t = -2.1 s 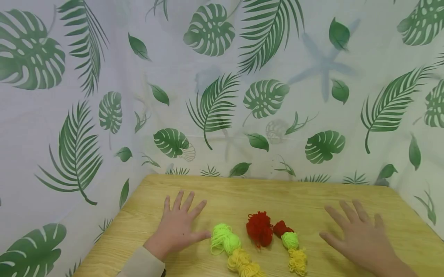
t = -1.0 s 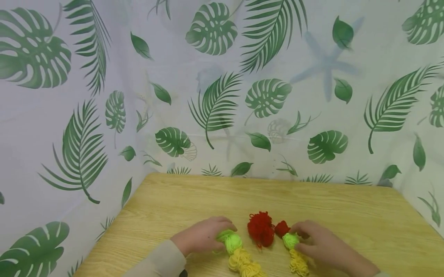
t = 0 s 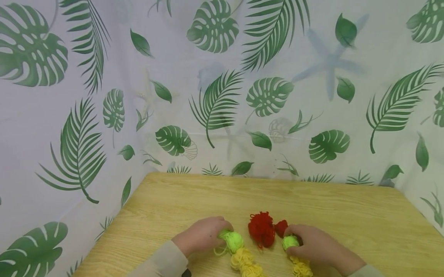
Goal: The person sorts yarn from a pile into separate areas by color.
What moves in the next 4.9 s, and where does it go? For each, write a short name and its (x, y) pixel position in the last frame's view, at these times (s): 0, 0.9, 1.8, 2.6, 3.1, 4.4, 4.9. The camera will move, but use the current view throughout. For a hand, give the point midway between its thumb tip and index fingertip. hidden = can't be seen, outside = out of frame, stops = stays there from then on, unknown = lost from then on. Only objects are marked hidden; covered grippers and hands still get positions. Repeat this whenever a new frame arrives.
large neon green yarn bundle: (230, 239) (195, 204) (180, 203) (180, 204) stops
small neon green yarn ball: (290, 243) (290, 242) (290, 242) (286, 231) (257, 207) (194, 205) (195, 205)
left hand: (235, 229) (202, 198) (189, 198) (189, 198) (189, 197) (184, 200) unknown
right hand: (286, 236) (285, 235) (285, 236) (282, 224) (256, 203) (204, 200) (204, 198)

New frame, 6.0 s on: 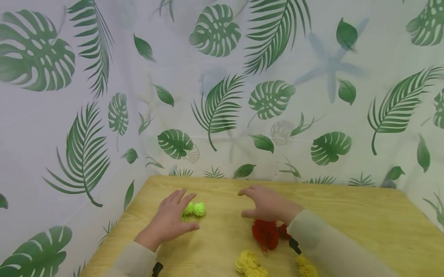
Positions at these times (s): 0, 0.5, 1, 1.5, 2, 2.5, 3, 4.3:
small red yarn ball: (284, 232) (284, 232) (284, 232) (290, 232) (291, 234) (291, 234) (289, 223) (284, 202)
left hand: (206, 203) (226, 209) (248, 213) (267, 222) (271, 230) (268, 233) stops
right hand: (245, 200) (270, 209) (286, 221) (287, 228) (288, 229) (289, 229) (288, 218) (284, 199)

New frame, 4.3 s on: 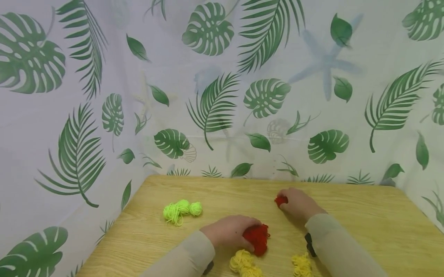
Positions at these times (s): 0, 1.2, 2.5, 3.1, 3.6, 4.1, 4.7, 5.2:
large red yarn ball: (257, 239) (258, 214) (267, 199) (265, 198) stops
left hand: (262, 230) (265, 207) (271, 193) (268, 195) (266, 201) (260, 215) (258, 240) (263, 259)
right hand: (281, 198) (290, 196) (295, 204) (295, 204) (297, 206) (298, 217) (299, 241) (296, 250)

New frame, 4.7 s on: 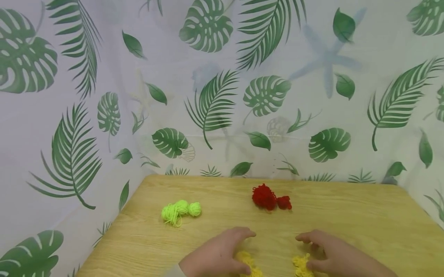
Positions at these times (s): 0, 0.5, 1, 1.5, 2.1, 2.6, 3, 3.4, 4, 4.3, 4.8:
large yellow yarn bundle: (249, 265) (250, 270) (251, 270) (254, 272) (254, 272) (255, 271) (255, 269) (255, 269) (259, 270) (269, 266) (282, 246)
small yellow yarn bundle: (302, 265) (302, 265) (300, 266) (304, 264) (317, 238) (325, 216) (328, 215) (331, 217) stops
left hand: (258, 242) (263, 261) (260, 262) (259, 263) (260, 265) (258, 261) (259, 261) (258, 261) (259, 260) (266, 254) (280, 235)
right hand: (300, 242) (297, 252) (297, 258) (301, 255) (313, 229) (322, 206) (327, 204) (328, 207) (329, 203) (331, 203) (336, 206)

